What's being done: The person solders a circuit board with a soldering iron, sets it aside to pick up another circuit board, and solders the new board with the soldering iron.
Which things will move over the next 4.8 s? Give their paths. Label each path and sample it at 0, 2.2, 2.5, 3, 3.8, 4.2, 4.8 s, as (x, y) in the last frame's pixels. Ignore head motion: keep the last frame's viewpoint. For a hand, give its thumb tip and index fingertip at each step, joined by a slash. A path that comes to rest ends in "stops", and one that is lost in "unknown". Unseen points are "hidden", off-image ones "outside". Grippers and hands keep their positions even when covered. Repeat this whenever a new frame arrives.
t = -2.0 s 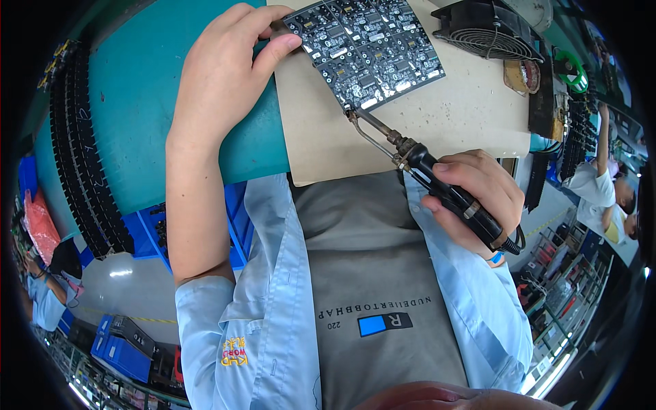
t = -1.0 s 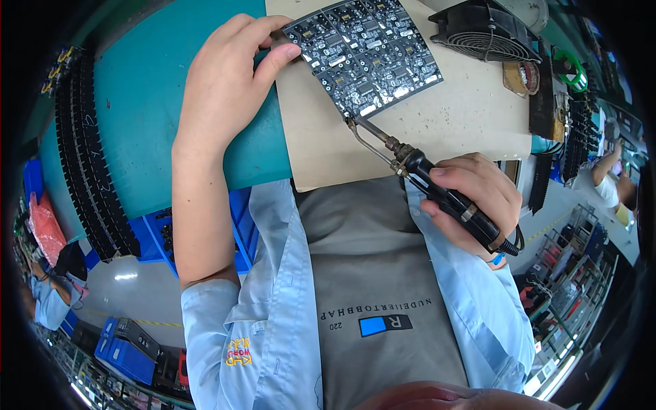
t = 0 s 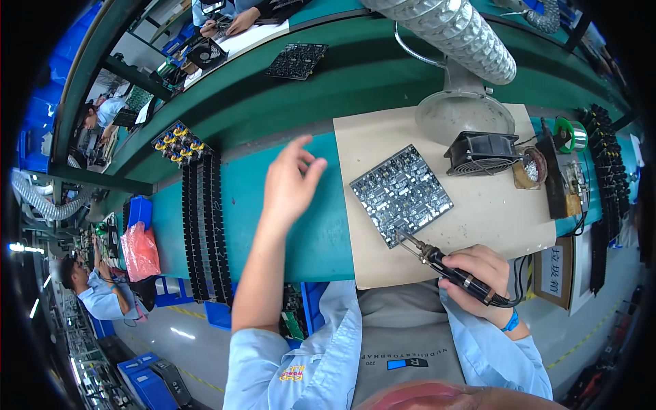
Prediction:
black soldering iron with solder feed tube: (451, 272) hidden (461, 258) (465, 253) (475, 245) (477, 234) (474, 228)
black circuit board panel: (297, 60) (297, 60) (297, 60) (297, 60) (297, 60) (297, 60) (281, 164)
left hand: (320, 163)/(308, 141) (220, 233)/(203, 220) (215, 239)/(199, 227) (213, 227)/(194, 213) (357, 213)/(356, 201) (309, 206)/(304, 192) (248, 187)/(241, 176)

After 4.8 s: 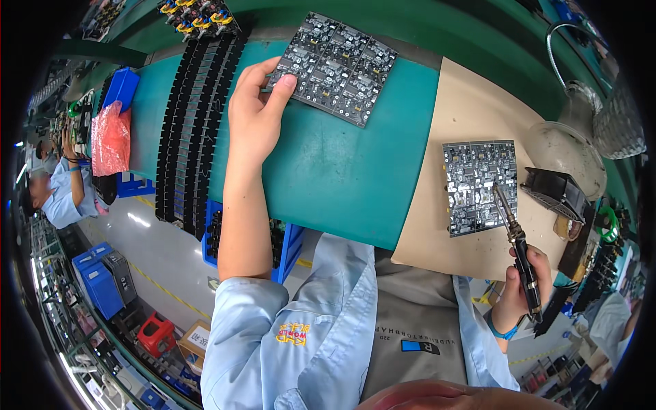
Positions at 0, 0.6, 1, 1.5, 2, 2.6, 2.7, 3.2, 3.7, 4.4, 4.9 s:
black soldering iron with solder feed tube: (521, 251) (521, 253) (522, 254) (514, 254) (516, 253) (509, 272) (509, 274) (485, 281) stops
black circuit board panel: (334, 68) (341, 65) (341, 65) (336, 69) (310, 74) (295, 73) stops
left hand: (292, 80)/(285, 63) (287, 81)/(290, 59) (283, 81)/(288, 58) (280, 87)/(283, 66) (263, 99)/(265, 83) (350, 129)/(356, 97) (396, 154)/(407, 120) (432, 168)/(446, 130) (448, 182)/(461, 136) (426, 165)/(446, 127) (426, 166)/(444, 129)
right hand: (504, 266)/(525, 251) (504, 270)/(526, 254) (505, 270)/(526, 256) (499, 270)/(520, 254) (501, 266)/(519, 251) (491, 281)/(514, 266) (489, 282)/(512, 268) (470, 292)/(490, 274) (464, 294)/(481, 276) stops

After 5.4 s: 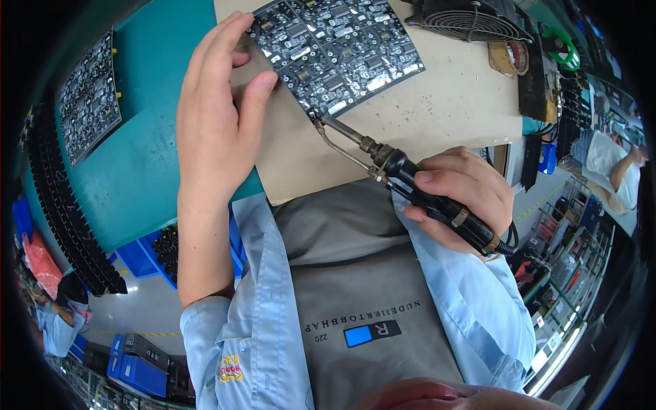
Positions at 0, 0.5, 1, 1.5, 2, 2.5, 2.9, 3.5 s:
black soldering iron with solder feed tube: (412, 183) (449, 166) (444, 164) (443, 164) (441, 164) (440, 164) (437, 163) (448, 166)
right hand: (404, 209)/(415, 174) (428, 194)/(449, 162) (425, 192)/(445, 158) unknown

